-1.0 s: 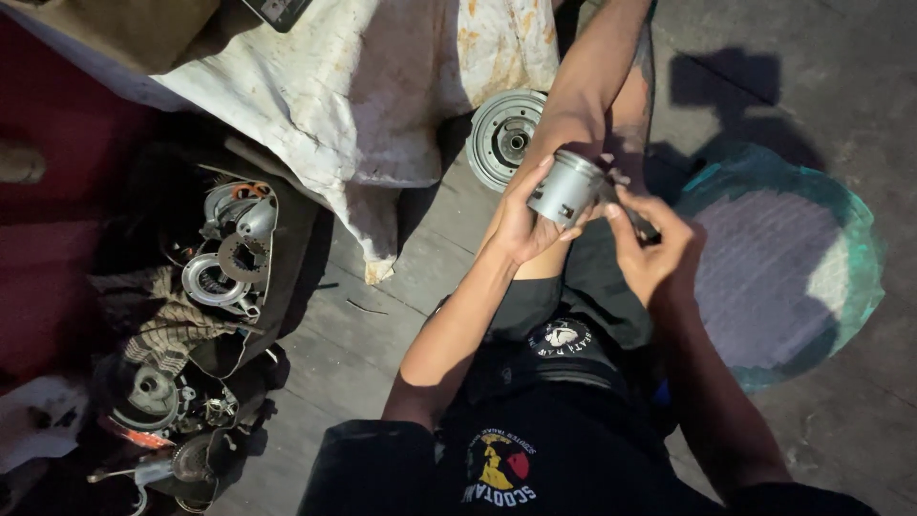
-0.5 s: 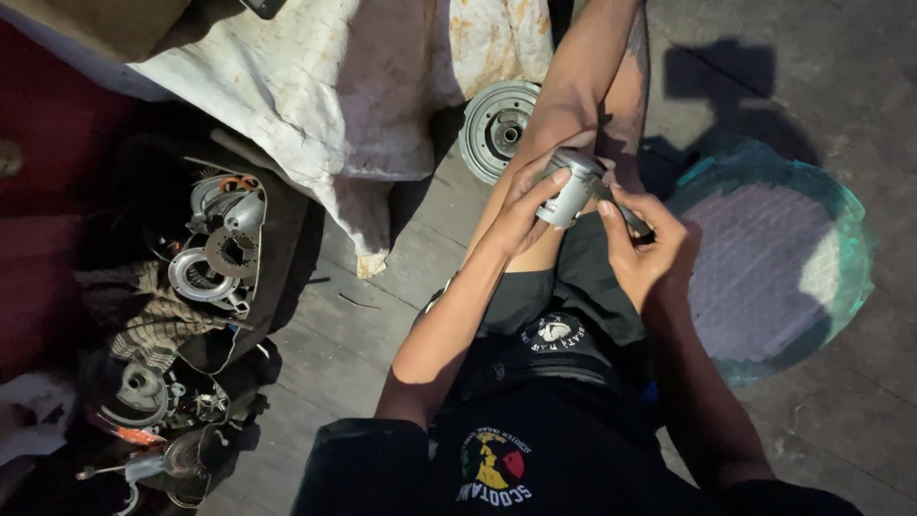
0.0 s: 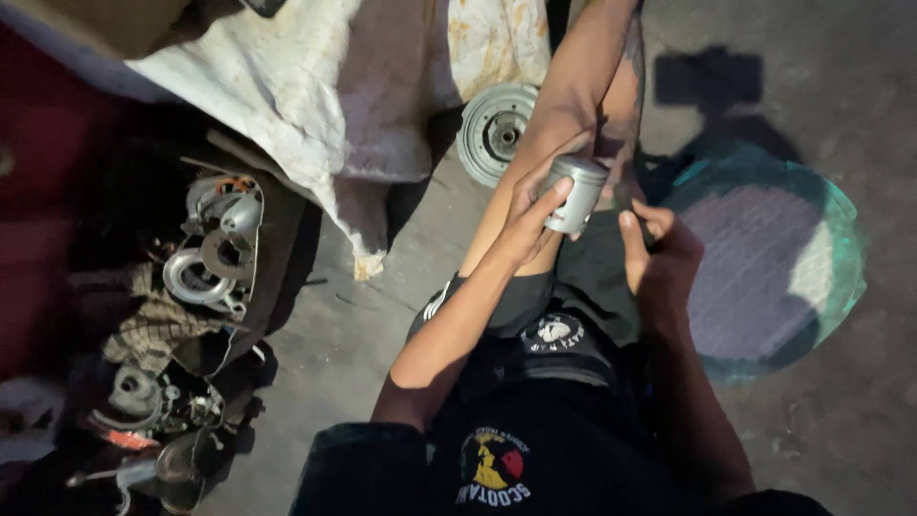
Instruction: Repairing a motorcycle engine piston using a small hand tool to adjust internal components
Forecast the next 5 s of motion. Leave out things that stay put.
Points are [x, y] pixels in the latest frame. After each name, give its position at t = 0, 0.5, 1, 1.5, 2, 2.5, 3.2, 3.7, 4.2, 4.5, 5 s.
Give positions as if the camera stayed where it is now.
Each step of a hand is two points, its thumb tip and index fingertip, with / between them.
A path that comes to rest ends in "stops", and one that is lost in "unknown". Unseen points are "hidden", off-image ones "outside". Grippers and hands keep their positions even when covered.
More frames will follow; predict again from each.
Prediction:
silver engine piston: [573, 195] [579, 183] [579, 184] [575, 178] [574, 176] [588, 182] [586, 196] [576, 193] [579, 189] [584, 193] [604, 215]
small dark hand tool: [639, 219] [634, 207] [637, 204] [630, 206] [628, 206] [631, 216] [662, 216] [651, 218] [649, 218] [648, 222] [638, 207]
left hand: [573, 174]/[580, 140] [602, 204]/[590, 130] [614, 217]/[592, 144] [601, 198]/[581, 134] [602, 197]/[578, 137] [609, 199]/[584, 137] [575, 175]/[601, 142] [593, 212]/[596, 173] [594, 217]/[601, 150] [597, 221]/[597, 149] [609, 250]/[601, 194]
right hand: [630, 219]/[632, 208] [621, 200]/[621, 191] [624, 198]/[623, 185] [613, 200]/[613, 189] [614, 196]/[619, 186] [608, 205]/[614, 199] [644, 207]/[645, 198] [628, 209]/[634, 200] [623, 210]/[630, 203] [624, 210]/[631, 203] [614, 195]/[621, 185]

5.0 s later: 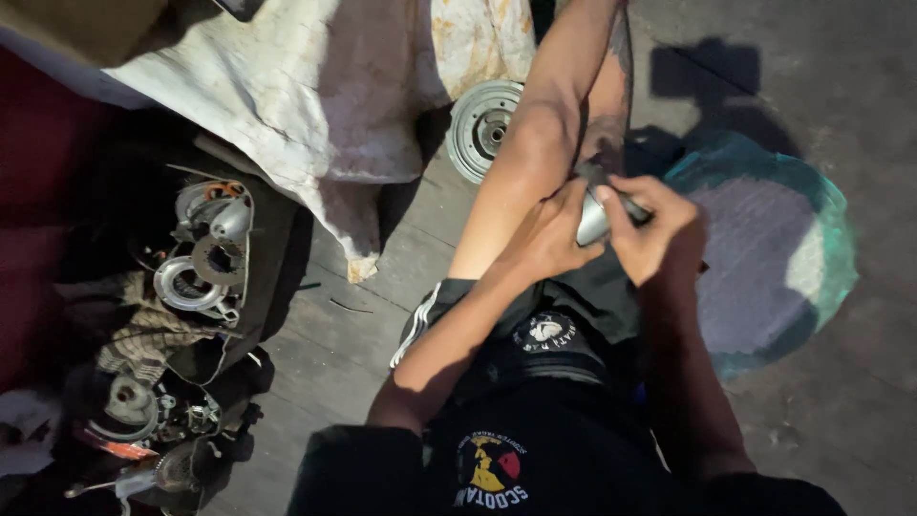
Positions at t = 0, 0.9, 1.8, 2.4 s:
silver engine piston: [593, 212] [562, 183] [571, 196] [564, 188]
small dark hand tool: [625, 204] [641, 213] [652, 216] [615, 231]
left hand: [599, 248]/[589, 191] [583, 211]/[583, 179] [561, 169]/[581, 156] [554, 157]/[565, 147]
right hand: [600, 192]/[607, 183] [616, 209]/[623, 207] [628, 196]/[633, 188] [581, 213]/[586, 210]

